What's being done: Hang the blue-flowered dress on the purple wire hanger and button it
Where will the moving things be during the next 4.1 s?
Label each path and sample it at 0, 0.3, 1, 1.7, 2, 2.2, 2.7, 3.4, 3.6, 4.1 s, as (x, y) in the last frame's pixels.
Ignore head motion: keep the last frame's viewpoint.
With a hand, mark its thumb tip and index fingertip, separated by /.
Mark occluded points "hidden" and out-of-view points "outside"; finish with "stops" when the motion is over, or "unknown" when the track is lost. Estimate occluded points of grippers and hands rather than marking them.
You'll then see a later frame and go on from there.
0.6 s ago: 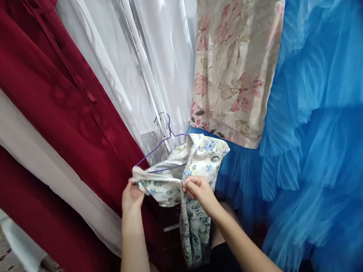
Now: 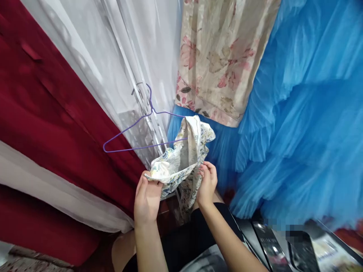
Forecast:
blue-flowered white dress: (183, 162) (195, 160) (192, 214) (212, 229) (186, 202) (169, 182) (153, 178) (174, 165) (180, 163) (168, 170)
left hand: (146, 175)/(151, 177) (172, 179)/(173, 181) (186, 186)/(198, 193) (194, 238)/(186, 231) (136, 195)/(136, 199) (118, 179)/(125, 178) (125, 145)/(131, 137) (127, 140)/(126, 131) (124, 140)/(129, 138) (128, 123)/(128, 128)
right hand: (204, 167)/(204, 164) (180, 172)/(173, 171) (194, 200)/(189, 199) unknown

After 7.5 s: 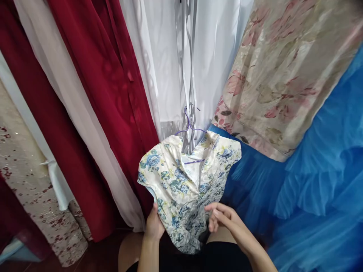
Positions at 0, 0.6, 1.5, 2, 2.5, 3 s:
blue-flowered white dress: (187, 189) (186, 186) (186, 183) (188, 177) (190, 181) (189, 182)
left hand: (164, 196)/(166, 189) (172, 200)/(169, 193) (182, 204)/(178, 201) (195, 208)/(194, 215) (202, 223)/(200, 229) (189, 142)/(191, 142)
right hand: (212, 208)/(204, 210) (194, 191)/(196, 196) (199, 197)/(204, 207) (192, 192)/(195, 200) (189, 138)/(192, 143) (194, 147)/(196, 151)

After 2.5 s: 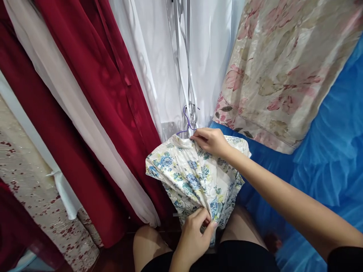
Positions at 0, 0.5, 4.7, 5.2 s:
blue-flowered white dress: (197, 181) (197, 182) (231, 243) (225, 189)
left hand: (213, 223)/(212, 229) (193, 142)/(195, 142) (190, 214)/(172, 224) (195, 193)/(189, 200)
right hand: (193, 137)/(196, 142) (199, 147)/(201, 150) unknown

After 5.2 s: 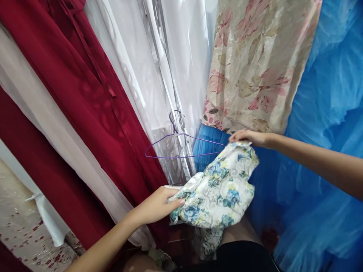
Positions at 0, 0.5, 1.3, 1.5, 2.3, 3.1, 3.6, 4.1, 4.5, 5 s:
blue-flowered white dress: (217, 193) (192, 184) (185, 182) (192, 187) (190, 185) (164, 200) (162, 207) (193, 178) (188, 184) (191, 188)
purple wire hanger: (181, 144) (181, 144) (181, 144) (181, 144) (176, 135) (136, 169) (146, 167) (197, 127) (181, 140) (183, 143)
left hand: (186, 201)/(182, 209) (159, 179)/(158, 184) (139, 156)/(142, 153) (148, 148)/(149, 146) (155, 146)/(157, 148) (140, 148)/(151, 154) (187, 146)/(195, 149) (151, 160)/(164, 158) (165, 188)/(163, 184) (172, 203)/(170, 202)

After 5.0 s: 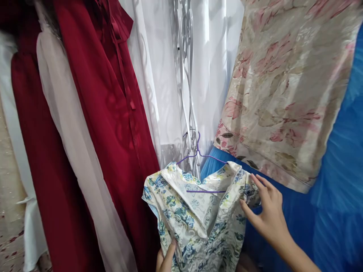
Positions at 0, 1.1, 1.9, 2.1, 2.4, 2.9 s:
blue-flowered white dress: (199, 223) (202, 218) (202, 219) (202, 218) (206, 213) (217, 218)
left hand: (171, 238)/(169, 235) (196, 264)/(180, 249) outside outside outside (201, 206)/(201, 195)
right hand: (244, 199)/(250, 179) (215, 258)/outside (212, 250)/(208, 267) (212, 222)/(211, 238) (211, 174)/(219, 190) (215, 169)/(211, 177)

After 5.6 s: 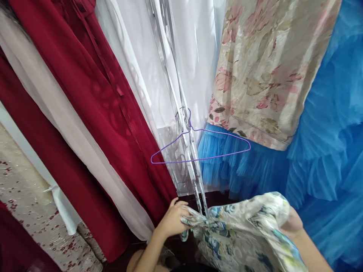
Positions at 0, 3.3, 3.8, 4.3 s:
purple wire hanger: (196, 144) hidden hidden (185, 139)
right hand: (253, 192)/(255, 207) outside/(202, 226) outside/(205, 237) (215, 226)/(210, 227)

